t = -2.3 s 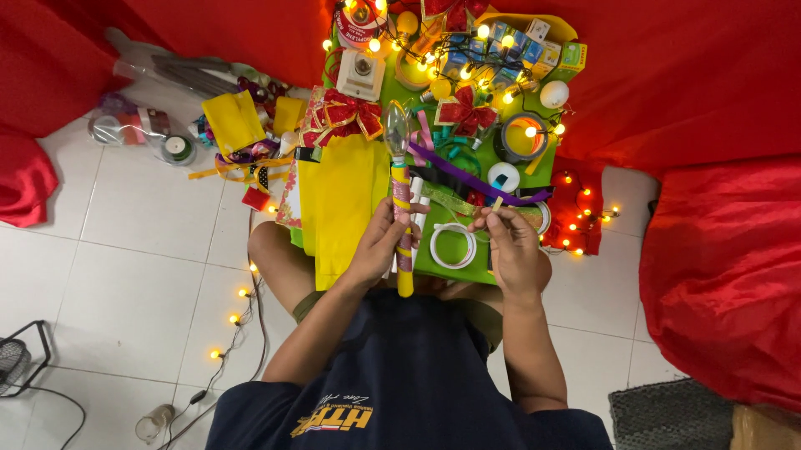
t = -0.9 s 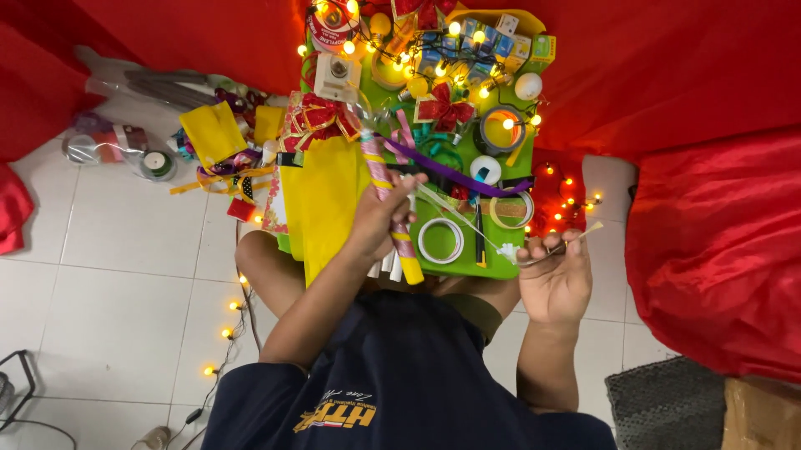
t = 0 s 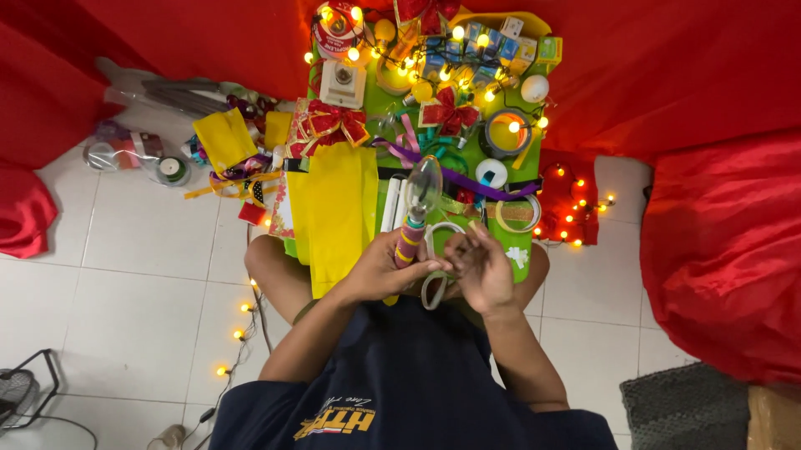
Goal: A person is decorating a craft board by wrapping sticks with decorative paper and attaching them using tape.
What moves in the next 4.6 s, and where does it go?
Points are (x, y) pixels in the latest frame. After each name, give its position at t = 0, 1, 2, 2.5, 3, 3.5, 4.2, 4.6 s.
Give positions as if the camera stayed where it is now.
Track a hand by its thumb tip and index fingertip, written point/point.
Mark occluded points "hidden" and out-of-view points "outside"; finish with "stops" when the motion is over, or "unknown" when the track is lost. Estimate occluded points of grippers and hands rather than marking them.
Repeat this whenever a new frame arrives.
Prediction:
pink and yellow wrapped stick with clear bulb: (409, 238) (386, 221) (408, 232) (409, 237) (412, 238) (413, 233) stops
thin pale strip of tape: (434, 278) (439, 241) (449, 243) (437, 240) stops
left hand: (439, 266)/(426, 261) (410, 242)/(402, 237) (416, 241)/(415, 216) (415, 245)/(418, 213) (413, 231)/(430, 212) (411, 231)/(423, 209) (408, 224)/(423, 214) (407, 221)/(423, 218)
right hand: (484, 229)/(479, 246) (449, 241)/(486, 246) (454, 244)/(490, 252) (436, 240)/(472, 248) (432, 235)/(465, 247) (433, 233)/(465, 244) (429, 232)/(459, 242) (425, 235)/(457, 245)

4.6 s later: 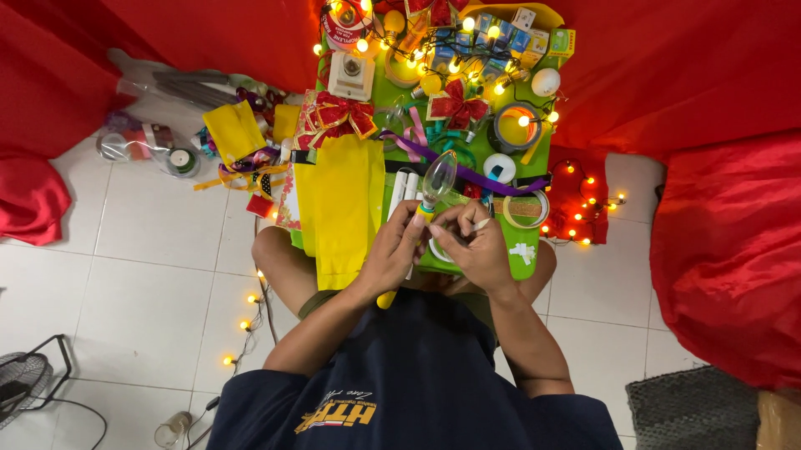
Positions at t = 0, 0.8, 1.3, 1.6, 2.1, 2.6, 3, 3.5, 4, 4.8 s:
pink and yellow wrapped stick with clear bulb: (421, 225) (408, 228) (412, 239) (410, 234) (407, 225) (413, 217) (417, 218) (418, 215) (413, 211) (403, 222)
thin pale strip of tape: (443, 231) (432, 227) (443, 235) (443, 231) (439, 225) (438, 223) (440, 224) (437, 224) (435, 223) (431, 248)
left hand: (416, 215)/(431, 212) (398, 205)/(425, 206) (421, 231)/(423, 213) (418, 225)/(417, 211) (409, 218)/(412, 206) (418, 223)/(419, 204) (425, 229)/(421, 205) (425, 233)/(421, 204) (421, 232)/(416, 204) (406, 244)/(408, 224)
right hand: (434, 229)/(466, 240) (440, 231)/(471, 238) (449, 236)/(481, 239) (454, 233)/(485, 238) (452, 228)/(483, 235) (448, 229)/(481, 235) (451, 228)/(480, 235) (449, 228)/(479, 234) (448, 231)/(478, 236) (434, 249)/(462, 252)

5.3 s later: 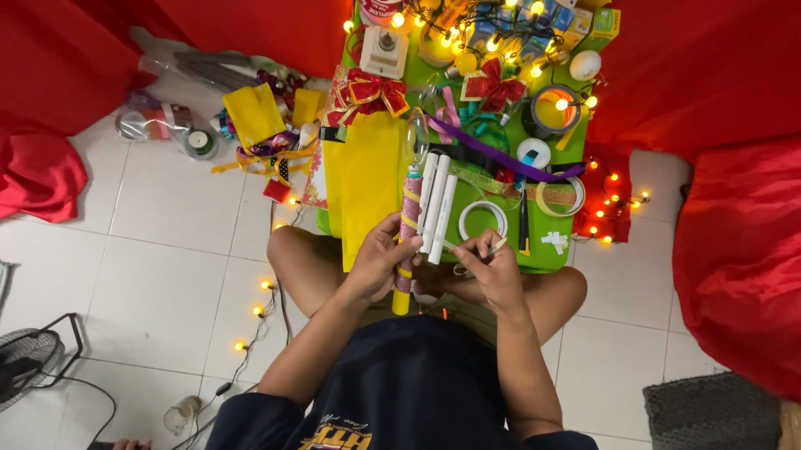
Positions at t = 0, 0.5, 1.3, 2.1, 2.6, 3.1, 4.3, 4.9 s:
pink and yellow wrapped stick with clear bulb: (411, 212) (411, 213) (418, 211) (423, 182) (461, 221) (440, 218) (419, 220) (419, 220)
thin pale strip of tape: (451, 247) (451, 250) (448, 248) (463, 238) (474, 270) (450, 274) (457, 256) (453, 261)
left hand: (420, 239)/(419, 213) (404, 234)/(415, 215) (414, 238)/(419, 217) (409, 204)/(431, 193) (441, 241)/(462, 234) (425, 236)/(446, 228) (409, 230)/(431, 216) (415, 238)/(423, 224)
right hand: (456, 251)/(485, 261) (458, 254)/(485, 265) (460, 254)/(492, 266) (505, 266)/(494, 246) (477, 283)/(473, 241) (448, 271)/(438, 269) (468, 256)/(464, 265) (459, 263)/(456, 271)

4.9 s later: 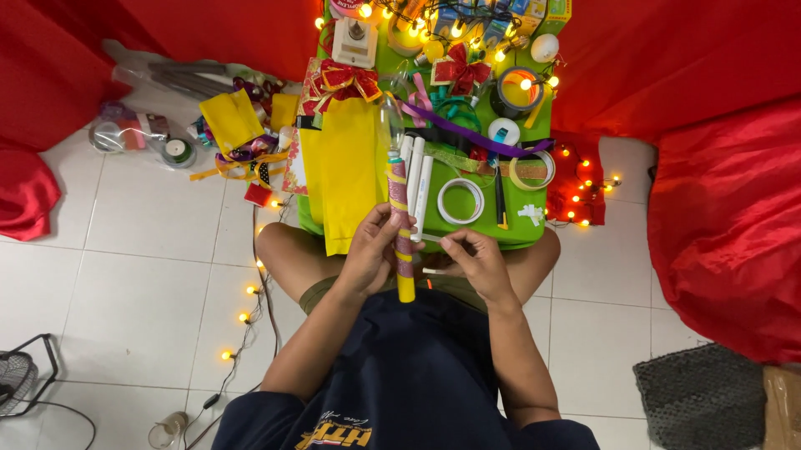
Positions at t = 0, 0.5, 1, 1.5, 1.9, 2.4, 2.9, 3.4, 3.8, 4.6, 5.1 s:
pink and yellow wrapped stick with clear bulb: (398, 200) (396, 197) (399, 198) (406, 199) (406, 192) (405, 192) (395, 193) (388, 197) (382, 200) (375, 200) (367, 202)
left hand: (396, 217)/(403, 205) (390, 215)/(402, 199) (401, 218)/(404, 198) (399, 218)/(408, 201) (410, 223)/(411, 201) (406, 222)/(413, 204) (405, 224)/(409, 198) (411, 230)/(412, 201) stops

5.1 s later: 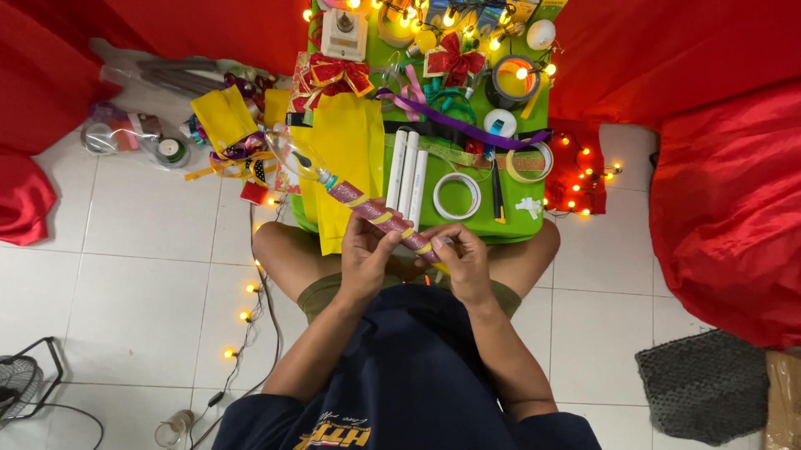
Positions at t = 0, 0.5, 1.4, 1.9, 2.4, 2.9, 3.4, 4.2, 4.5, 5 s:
pink and yellow wrapped stick with clear bulb: (357, 201) (364, 202) (359, 199) (343, 202) (340, 210) (352, 196) (352, 191) (341, 190) (333, 174) (340, 176)
thin pale strip of tape: (429, 247) (426, 254) (424, 253) (416, 260) (418, 270) (426, 266) (429, 255) (437, 253) (439, 246) (446, 250)
left hand: (399, 234)/(382, 201) (385, 235)/(380, 196) (393, 237)/(375, 190) (375, 244)/(363, 187) (370, 254)/(363, 194) (380, 244)/(378, 200) (399, 246)/(377, 182) (399, 248)/(376, 194) (409, 240)/(372, 184) (406, 244)/(378, 182)
right hand: (437, 238)/(434, 240) (433, 245)/(433, 248) (432, 246)/(436, 250) (426, 248)/(429, 255) (424, 257)/(425, 262) (436, 251)/(436, 255) (446, 244)/(446, 251) (440, 244)/(444, 248) (432, 244)/(436, 246) (439, 245)/(440, 248)

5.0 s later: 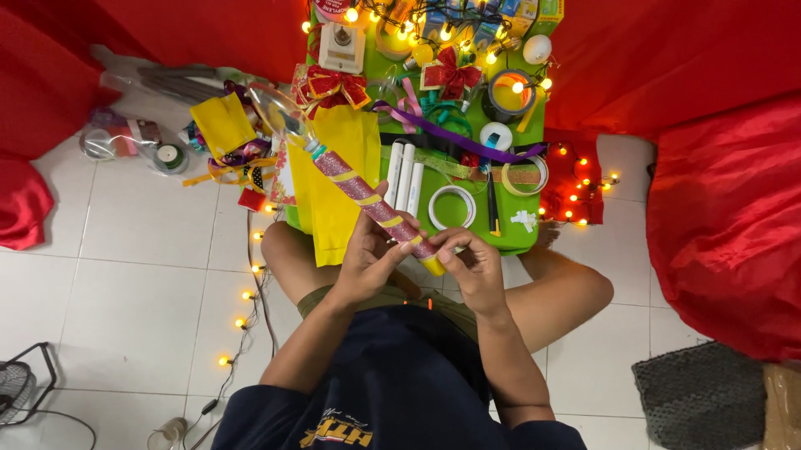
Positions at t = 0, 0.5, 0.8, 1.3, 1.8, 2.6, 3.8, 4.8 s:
pink and yellow wrapped stick with clear bulb: (347, 179) (338, 185) (331, 191) (313, 221) (307, 233) (336, 210) (327, 221) (318, 228)
thin pale strip of tape: (448, 254) (451, 254) (451, 254) (431, 254) (440, 252) (448, 247) stops
left hand: (410, 246)/(384, 185) (408, 255)/(386, 185) (406, 259)/(387, 191) (401, 272)/(392, 208) (410, 278)/(377, 193) (426, 271)/(402, 204) (424, 259)/(387, 205) (426, 264)/(400, 220)
right hand: (442, 249)/(443, 252) (438, 252)/(444, 254) (437, 256)/(441, 253) (431, 262)/(418, 261) (423, 271)/(425, 249) (433, 258)/(437, 241) (443, 251)/(431, 241) (445, 250)/(440, 242)

